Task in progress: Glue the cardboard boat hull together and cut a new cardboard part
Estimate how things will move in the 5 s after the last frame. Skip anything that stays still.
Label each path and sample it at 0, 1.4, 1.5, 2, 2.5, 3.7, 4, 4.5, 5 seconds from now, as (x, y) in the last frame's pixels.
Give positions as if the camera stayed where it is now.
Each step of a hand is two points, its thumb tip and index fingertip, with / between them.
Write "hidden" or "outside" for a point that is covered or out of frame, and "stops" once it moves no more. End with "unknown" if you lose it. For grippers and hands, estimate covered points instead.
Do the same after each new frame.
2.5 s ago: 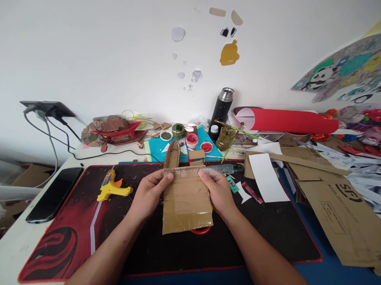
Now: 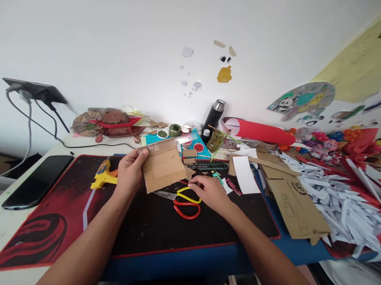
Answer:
square brown cardboard piece: (164, 166) (166, 171) (167, 172) (170, 174) (171, 181) (174, 185) stops
clear plastic ruler: (169, 143) (174, 148) (176, 149) (177, 153) (183, 161) (185, 165) stops
red pencil: hidden (204, 178) (206, 179) (213, 187) (212, 166) (208, 165) stops
left hand: (150, 150)/(151, 150) (154, 152)/(156, 156) (156, 153)/(158, 156) (160, 155)/(162, 160) (169, 159)/(166, 167) (173, 162)/(171, 168) stops
right hand: (189, 184)/(188, 185) (201, 177)/(205, 181) (202, 182)/(206, 185) (208, 192)/(208, 191) (206, 163)/(201, 169) (199, 158)/(192, 162) stops

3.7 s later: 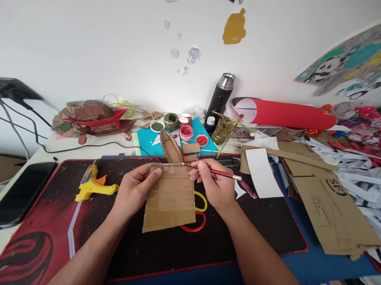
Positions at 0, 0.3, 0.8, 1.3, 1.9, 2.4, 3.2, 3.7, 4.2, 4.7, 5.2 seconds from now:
square brown cardboard piece: (170, 198) (170, 198) (170, 198) (170, 198) (170, 198) (170, 198) (170, 198) (169, 194) (159, 185) (172, 193) (150, 169)
clear plastic ruler: (183, 169) (183, 169) (183, 169) (183, 169) (184, 170) (184, 170) (184, 169) (182, 167) (168, 152) (186, 163) (195, 158)
red pencil: (213, 171) (213, 171) (212, 171) (212, 170) (212, 171) (211, 170) (212, 171) (214, 170) (214, 169) (221, 168) (229, 167)
left hand: (165, 170)/(166, 173) (165, 170)/(166, 173) (165, 170)/(167, 171) (165, 169)/(167, 171) (166, 170)/(168, 170) (165, 170)/(166, 171) (166, 169)/(167, 171) (162, 167)/(163, 170) (141, 160)/(142, 163) (159, 171)/(163, 167) (131, 155)/(129, 158)
right hand: (201, 162)/(191, 167) (200, 162)/(191, 167) (199, 163)/(190, 168) (200, 163)/(191, 168) (199, 162)/(191, 167) (199, 162)/(191, 167) (199, 163)/(190, 168) (202, 162)/(193, 163) (203, 159)/(194, 158) (208, 153)/(200, 167) (219, 149)/(205, 159)

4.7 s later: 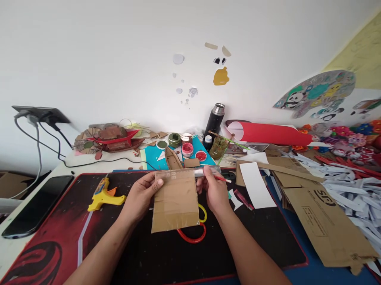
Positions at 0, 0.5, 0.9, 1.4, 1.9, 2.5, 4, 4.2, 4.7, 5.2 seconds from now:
square brown cardboard piece: (176, 200) (157, 179) (158, 169) (159, 164) (152, 161) (170, 174) (148, 181) (152, 183) (166, 193) (169, 193)
clear plastic ruler: (188, 173) (194, 169) (196, 165) (192, 168) (192, 168) (196, 166) (184, 181) (182, 187) (184, 200) (186, 201)
red pencil: (217, 177) (222, 176) (224, 175) (222, 176) (220, 175) (223, 176) (213, 180) (210, 182) stops
left hand: (165, 179)/(168, 178) (144, 166)/(140, 170) (146, 169)/(144, 165) (147, 168)/(142, 168) (158, 175)/(152, 168) (170, 191)/(174, 178) (142, 176)/(142, 171) (147, 177)/(146, 173) (164, 182)/(165, 178) (170, 180)/(170, 178)
right hand: (205, 165)/(199, 178) (214, 161)/(203, 170) (219, 158)/(207, 168) (213, 160)/(205, 171) (212, 162)/(203, 170) (214, 161)/(206, 170) (206, 169)/(193, 177) (203, 170)/(191, 180) (194, 173)/(189, 183) (190, 173)/(191, 184)

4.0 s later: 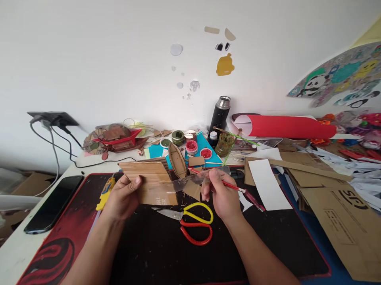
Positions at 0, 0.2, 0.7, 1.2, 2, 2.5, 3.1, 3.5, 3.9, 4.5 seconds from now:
square brown cardboard piece: (150, 181) (154, 184) (169, 194) (172, 194) (163, 198) (170, 200) (175, 202) stops
clear plastic ruler: (186, 182) (184, 188) (186, 202) (189, 203) (189, 205) (193, 175) (193, 175) (189, 175) stops
left hand: (143, 177)/(144, 171) (147, 178)/(147, 173) (166, 183)/(168, 178) (172, 181)/(173, 178) (157, 174)/(158, 176) (163, 176)/(165, 177) (167, 182)/(170, 177) (165, 179)/(166, 177) stops
right hand: (209, 169)/(197, 178) (206, 170)/(194, 180) (197, 173)/(192, 183) (193, 174)/(195, 184) (198, 171)/(193, 179) (210, 163)/(204, 167) (207, 164)/(203, 168) (213, 162)/(204, 167) stops

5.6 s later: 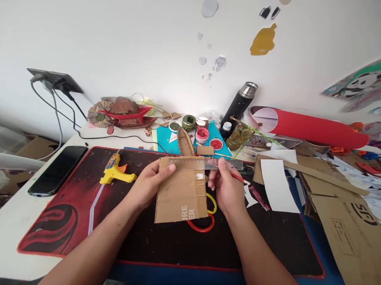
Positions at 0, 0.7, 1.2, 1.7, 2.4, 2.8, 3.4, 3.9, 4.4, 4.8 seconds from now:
clear plastic ruler: (205, 164) (211, 168) (214, 166) (215, 166) (214, 167) (213, 166) (212, 165) stops
right hand: (220, 157)/(211, 165) (211, 162)/(205, 168) (215, 160)/(208, 168) (214, 161)/(208, 169) (214, 160)/(208, 171) (212, 160)/(207, 173) (213, 161)/(204, 165) (212, 161)/(205, 171) (210, 161)/(204, 173) (211, 161)/(208, 177)

